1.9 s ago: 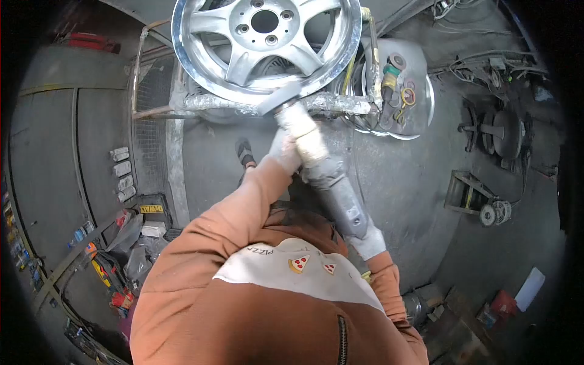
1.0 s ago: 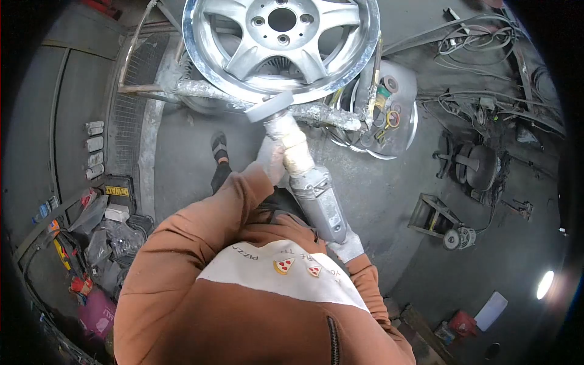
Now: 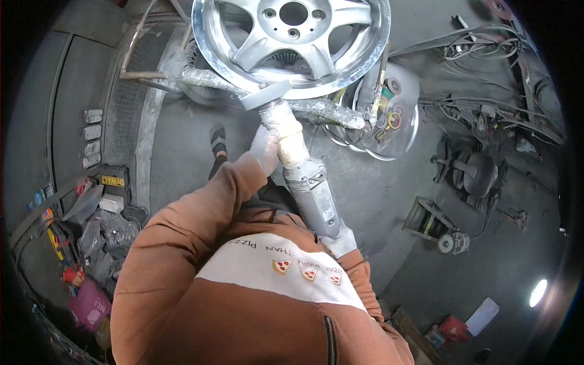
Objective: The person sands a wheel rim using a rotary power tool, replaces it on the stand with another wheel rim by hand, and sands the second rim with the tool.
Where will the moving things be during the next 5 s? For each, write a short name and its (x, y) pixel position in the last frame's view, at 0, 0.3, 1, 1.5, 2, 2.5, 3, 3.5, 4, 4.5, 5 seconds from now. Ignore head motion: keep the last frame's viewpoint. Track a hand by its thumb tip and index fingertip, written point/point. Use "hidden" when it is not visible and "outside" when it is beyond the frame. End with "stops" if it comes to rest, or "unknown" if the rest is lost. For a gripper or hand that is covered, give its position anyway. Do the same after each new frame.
large gray rotary sander: (303, 172) (342, 174) (312, 174) (262, 173) (295, 177) (274, 170) (297, 174) (222, 159) (224, 142) (215, 146) (243, 160)
left hand: (294, 127)/(294, 121) (341, 131)/(338, 124) (312, 131)/(311, 124) (264, 125)/(266, 121) (305, 135)/(305, 130) (272, 125)/(275, 120) (292, 128)/(296, 124) (186, 110)/(201, 103) (169, 114)/(183, 104) (159, 120)/(169, 108) (218, 111)/(231, 103)
right hand: (321, 233)/(330, 216) (342, 238)/(351, 227) (317, 238)/(328, 223) (272, 238)/(284, 224) (280, 241)/(296, 229) (286, 233)/(294, 220) (308, 233)/(321, 216) (288, 202)/(287, 180) (333, 76)/(348, 62) (361, 57)/(372, 48) (278, 218)/(277, 203)

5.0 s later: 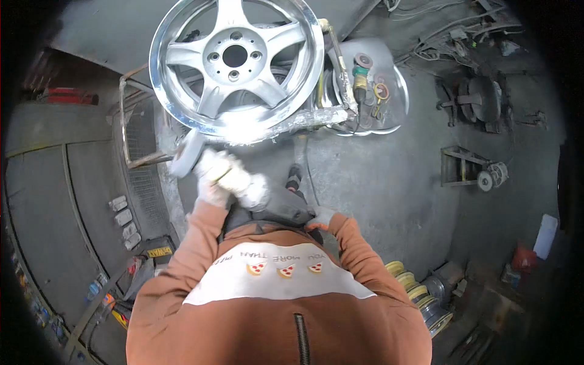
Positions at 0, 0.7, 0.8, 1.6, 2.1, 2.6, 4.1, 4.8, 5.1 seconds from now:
large gray rotary sander: (257, 193) (346, 159) (340, 161) (344, 162) (283, 188) (341, 168) (347, 163) (343, 166) (319, 179)
left hand: (216, 165)/(224, 153) (323, 110)/(326, 112) (315, 114)/(318, 116) (318, 103)/(322, 105) (252, 138)/(266, 138) (315, 121)/(321, 121) (324, 124)/(320, 122) (324, 128)/(319, 125) (294, 141)/(291, 138)
right hand: (310, 229)/(304, 216) (389, 225)/(385, 226) (384, 229)/(381, 228) (384, 266)/(392, 239) (340, 281)/(346, 253) (370, 248)/(375, 237) (382, 218)/(381, 211) (381, 218)/(381, 208) (360, 229)/(362, 219)

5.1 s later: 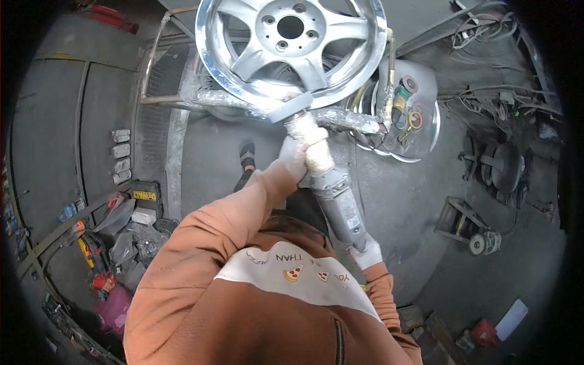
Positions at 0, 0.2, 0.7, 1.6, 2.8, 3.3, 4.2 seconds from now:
large gray rotary sander: (328, 181) (288, 172) (329, 188) (299, 184) (313, 184) (271, 169) (219, 161)
left hand: (319, 133)/(318, 130) (271, 125)/(274, 122) (323, 145)/(322, 138) (296, 125)/(302, 125) (308, 139)/(311, 137) (254, 124)/(258, 117) (170, 140)/(179, 130)
right hand: (349, 245)/(354, 235) (321, 238)/(326, 229) (337, 255)/(344, 245) (299, 274)/(318, 260) (327, 252)/(337, 238) (305, 235)/(311, 219) (339, 81)/(361, 77)

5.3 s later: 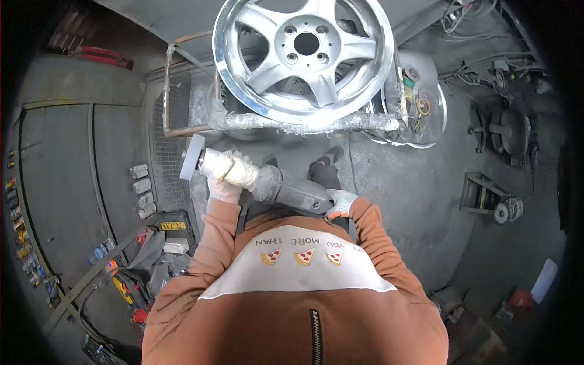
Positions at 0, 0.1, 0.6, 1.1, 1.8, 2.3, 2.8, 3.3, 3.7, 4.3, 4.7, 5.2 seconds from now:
large gray rotary sander: (270, 185) (276, 184) (368, 183) (352, 187) (370, 180) (347, 186) (334, 188) (351, 191) (349, 186) (384, 176) (333, 179) (359, 191)
left hand: (218, 164)/(229, 153) (227, 158)/(236, 149) (362, 139)/(357, 135) (341, 142)/(337, 138) (360, 127)/(361, 125) (330, 135)/(333, 134) (322, 140)/(326, 139) (344, 148)/(344, 145) (334, 148)/(334, 144) (366, 145)/(366, 138) (318, 149)/(318, 141) (351, 156)/(350, 150)
right hand: (329, 216)/(325, 202) (329, 218)/(325, 204) (386, 241)/(387, 231) (384, 239)/(381, 237) (384, 274)/(391, 254) (368, 274)/(373, 256) (353, 265)/(362, 247) (366, 250)/(373, 236) (371, 229)/(374, 218) (406, 219)/(408, 208) (366, 223)/(369, 208) (377, 242)/(380, 229)

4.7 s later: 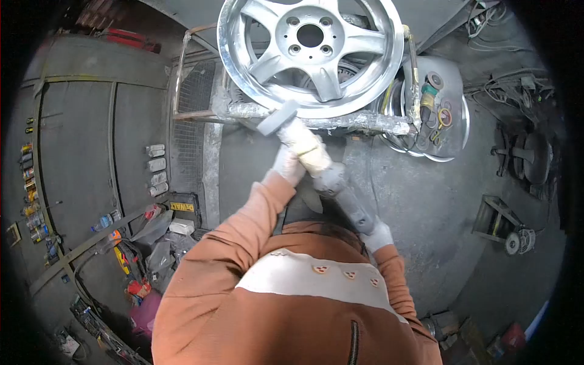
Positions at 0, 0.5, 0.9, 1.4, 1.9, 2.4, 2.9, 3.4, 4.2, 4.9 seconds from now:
large gray rotary sander: (330, 179) (357, 195) (308, 177) (345, 195) (267, 183) (275, 186) (295, 186) (278, 186) (401, 178) (377, 189)
left hand: (312, 143)/(315, 136) (348, 155)/(349, 149) (294, 136)/(299, 130) (340, 149)/(341, 142) (235, 148)/(241, 133) (220, 164)/(231, 153) (239, 181)/(246, 165) (236, 160)/(245, 145) (402, 132)/(398, 128) (369, 145)/(365, 139)
right hand: (362, 230)/(368, 215) (371, 253)/(377, 240) (337, 243)/(343, 229) (347, 271)/(360, 257) (316, 244)/(322, 225) (365, 97)/(379, 80) (387, 42)/(390, 31) (327, 216)/(329, 201) (414, 235)/(409, 237) (401, 242)/(399, 242)

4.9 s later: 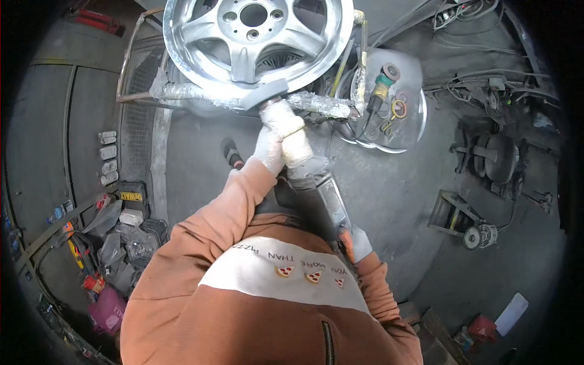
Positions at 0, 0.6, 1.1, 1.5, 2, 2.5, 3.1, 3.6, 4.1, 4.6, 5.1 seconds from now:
large gray rotary sander: (309, 172) (305, 172) (328, 170) (311, 172) (310, 173) (333, 170) (289, 175) (340, 168) (309, 171) (335, 164) (341, 163)
left hand: (298, 124)/(296, 119) (294, 124)/(292, 118) (319, 121)/(319, 115) (300, 124)/(298, 120) (297, 123)/(295, 120) (325, 119)/(321, 110) (257, 127)/(265, 124) (326, 113)/(328, 103) (287, 121)/(287, 113) (314, 111)/(314, 105) (323, 109)/(322, 101)
right hand: (339, 231)/(339, 232) (340, 231)/(339, 233) (353, 230)/(349, 233) (343, 231)/(341, 234) (341, 232)/(341, 234) (355, 228)/(351, 230) (322, 240)/(326, 224) (345, 249)/(356, 237) (336, 246)/(346, 227) (354, 242)/(362, 226) (355, 240)/(364, 223)

